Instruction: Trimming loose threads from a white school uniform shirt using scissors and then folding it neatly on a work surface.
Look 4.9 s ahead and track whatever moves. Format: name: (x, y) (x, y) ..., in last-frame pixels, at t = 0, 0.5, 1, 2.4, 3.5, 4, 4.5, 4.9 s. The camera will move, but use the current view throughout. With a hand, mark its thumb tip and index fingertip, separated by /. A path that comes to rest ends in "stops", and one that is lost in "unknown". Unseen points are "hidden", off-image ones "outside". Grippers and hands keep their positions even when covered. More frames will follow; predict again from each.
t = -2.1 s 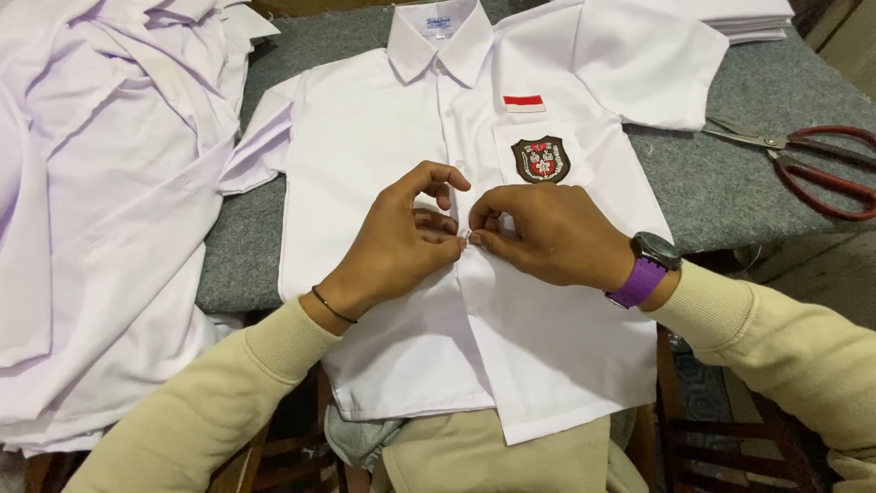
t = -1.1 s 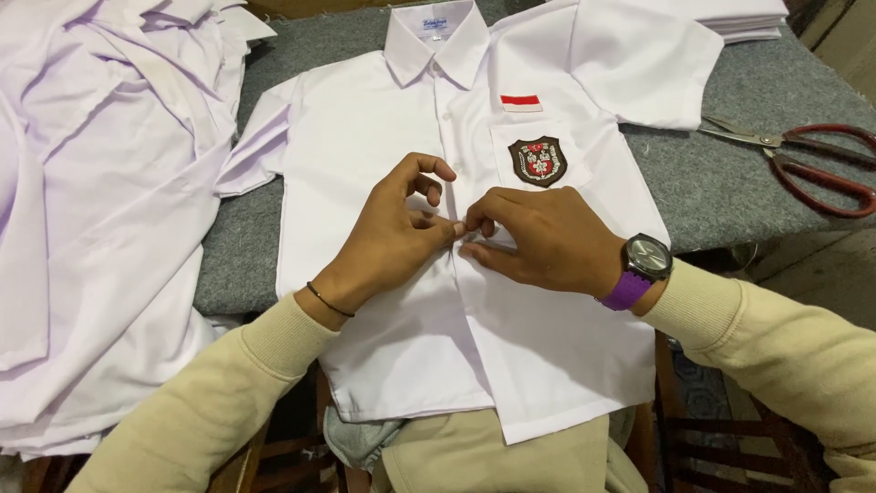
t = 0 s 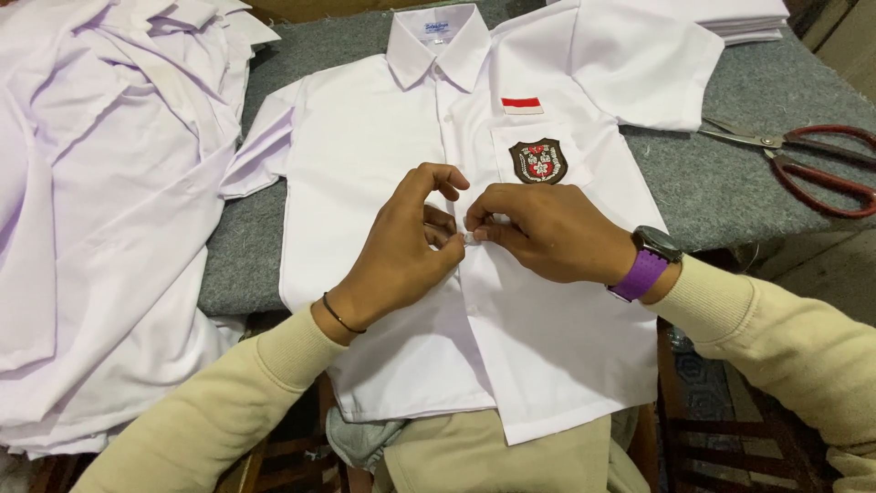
white uniform shirt with pocket badge: (461, 211) (463, 207) (466, 210) (461, 208) (460, 207) (455, 195) (462, 187) (455, 194)
left hand: (456, 239)/(465, 183) (392, 224)/(376, 203) (303, 202)/(281, 214) (492, 325)/(494, 327) (301, 101)/(277, 105) (253, 70)/(241, 52) (417, 195)/(409, 156) (414, 193)/(406, 153)
right hand: (480, 229)/(477, 226) (514, 249)/(512, 220) (613, 167)/(646, 192) (445, 51)/(445, 49) (616, 16)/(634, 3) outside (507, 177)/(510, 144) (503, 187)/(504, 151)

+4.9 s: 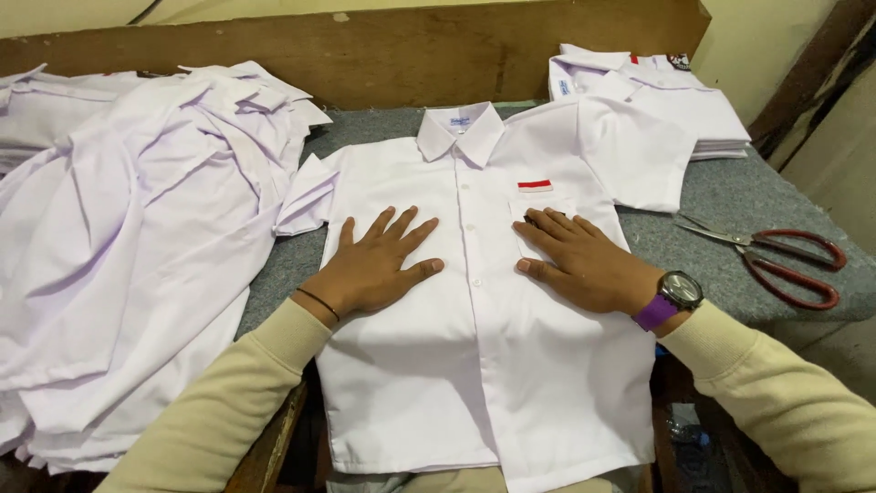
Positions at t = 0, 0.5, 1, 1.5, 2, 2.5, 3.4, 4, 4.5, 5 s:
red-handled scissors: (762, 252) (762, 252) (762, 252) (762, 252) (762, 252) (752, 252) (667, 383) (583, 405) stops
left hand: (440, 258)/(434, 225) (478, 297)/(482, 260) (467, 299)/(480, 268) (497, 385)/(500, 384) (497, 378)/(481, 385) (493, 370)/(481, 383) (489, 363)/(479, 375) (488, 371)/(482, 382) stops
right hand: (514, 260)/(515, 230) (519, 262)/(518, 232) (522, 265)/(516, 249) (526, 264)/(517, 252) (527, 269)/(515, 241) (765, 251)/(756, 234) (669, 400)/(654, 393) (578, 419)/(602, 422) (587, 422)/(608, 427) (584, 423)/(607, 429)

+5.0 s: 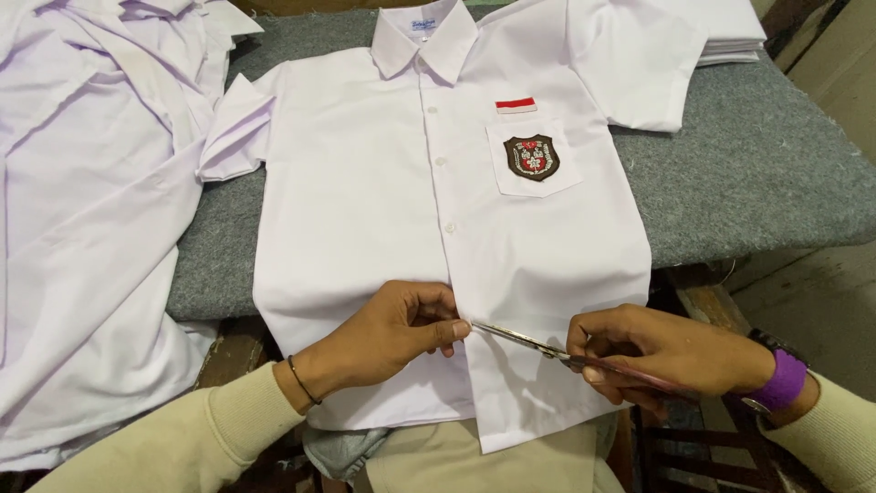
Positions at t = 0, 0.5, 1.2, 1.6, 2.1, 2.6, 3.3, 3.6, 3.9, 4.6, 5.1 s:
red-handled scissors: (580, 362) (576, 359) (573, 361) (567, 357) (553, 342) (545, 332) (543, 335) (543, 337) (542, 337) (544, 337) (555, 328)
left hand: (470, 330)/(460, 339) (470, 325)/(461, 338) (471, 329)/(464, 335) (480, 333)/(474, 339) (478, 335)/(483, 329) (477, 333)/(477, 331) (479, 333)/(472, 342) (483, 336)/(473, 342) (481, 340)/(472, 344) (481, 343)/(474, 341) (485, 344)/(481, 340)
right hand: (576, 376)/(599, 380) (576, 369)/(587, 380) (571, 372)/(575, 386) (575, 352)/(562, 392) (553, 328)/(549, 387) (548, 306)/(562, 372) (531, 337)/(565, 371) (528, 350)/(572, 371) (530, 353)/(574, 370) (535, 347)/(567, 370) (546, 336)/(565, 363)

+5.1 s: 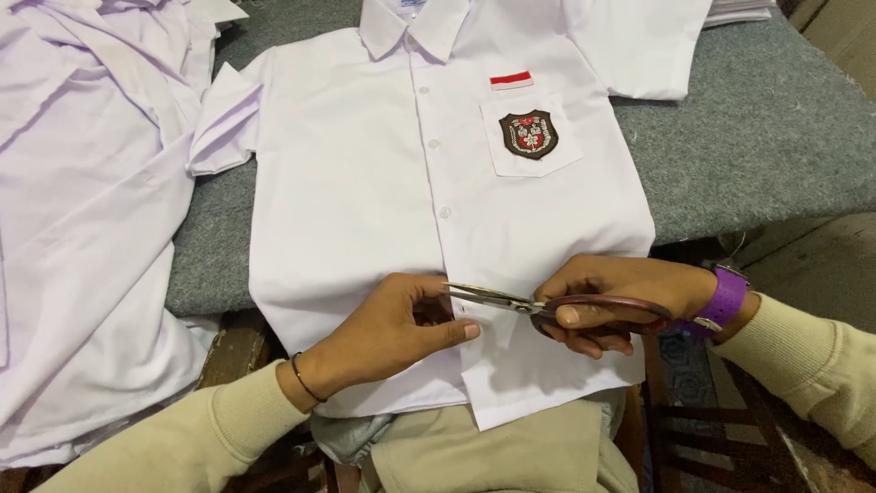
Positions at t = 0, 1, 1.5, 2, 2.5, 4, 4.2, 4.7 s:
red-handled scissors: (552, 310) (551, 292) stops
left hand: (483, 328)/(479, 323) (471, 316)/(470, 325) (471, 316)/(473, 319) (472, 315)/(480, 315) (471, 316)/(473, 321) (471, 315)/(489, 298) stops
right hand: (544, 318)/(565, 344) (553, 315)/(576, 276) (554, 316)/(579, 280) stops

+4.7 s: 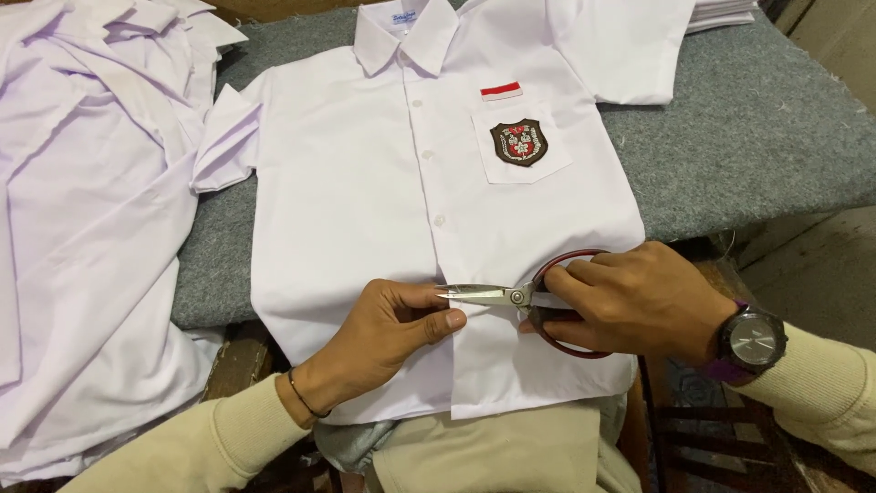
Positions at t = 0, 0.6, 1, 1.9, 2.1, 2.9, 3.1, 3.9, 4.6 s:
red-handled scissors: (538, 299) (545, 287) (559, 282) (550, 297) (545, 296) (501, 300) (500, 301) (545, 294) (549, 294)
left hand: (464, 318)/(485, 302) (461, 313)/(443, 298) (459, 309)/(459, 275) (443, 293)/(441, 281) (443, 290)/(446, 284) (444, 291)/(447, 293) (441, 292)/(446, 296) (361, 411)/(358, 381) (455, 313)/(454, 304)
right hand: (534, 318)/(568, 286) (540, 311)/(568, 269) (550, 319)/(567, 263) (549, 321)/(575, 280) (549, 313)/(575, 280) (497, 321)/(536, 288) (499, 320)/(538, 289) (537, 329)/(559, 272) (538, 330)/(561, 272)

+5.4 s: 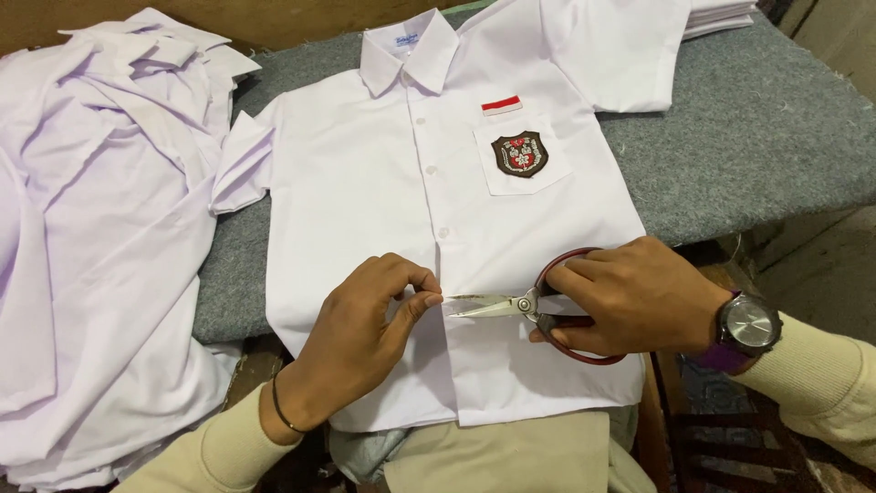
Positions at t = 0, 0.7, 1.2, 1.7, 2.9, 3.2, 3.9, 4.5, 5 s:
red-handled scissors: (543, 304) (538, 307) (535, 307) (530, 306) (531, 302) (545, 300) (555, 319) (550, 315) (533, 312)
left hand: (433, 296)/(433, 297) (434, 321)/(447, 296) (442, 316)/(446, 309) (438, 303)/(442, 305) (389, 301)/(386, 302) (388, 414)/(377, 384) (452, 330)/(456, 313) (437, 318)/(446, 322) (433, 316)/(444, 310)
right hand: (548, 325)/(561, 283) (538, 326)/(563, 294) (533, 328)/(559, 292) (528, 322)/(558, 293) (522, 327)/(555, 287) (538, 328)/(562, 281) (550, 342)/(574, 297) (556, 330)/(576, 296) (532, 328)/(558, 296)

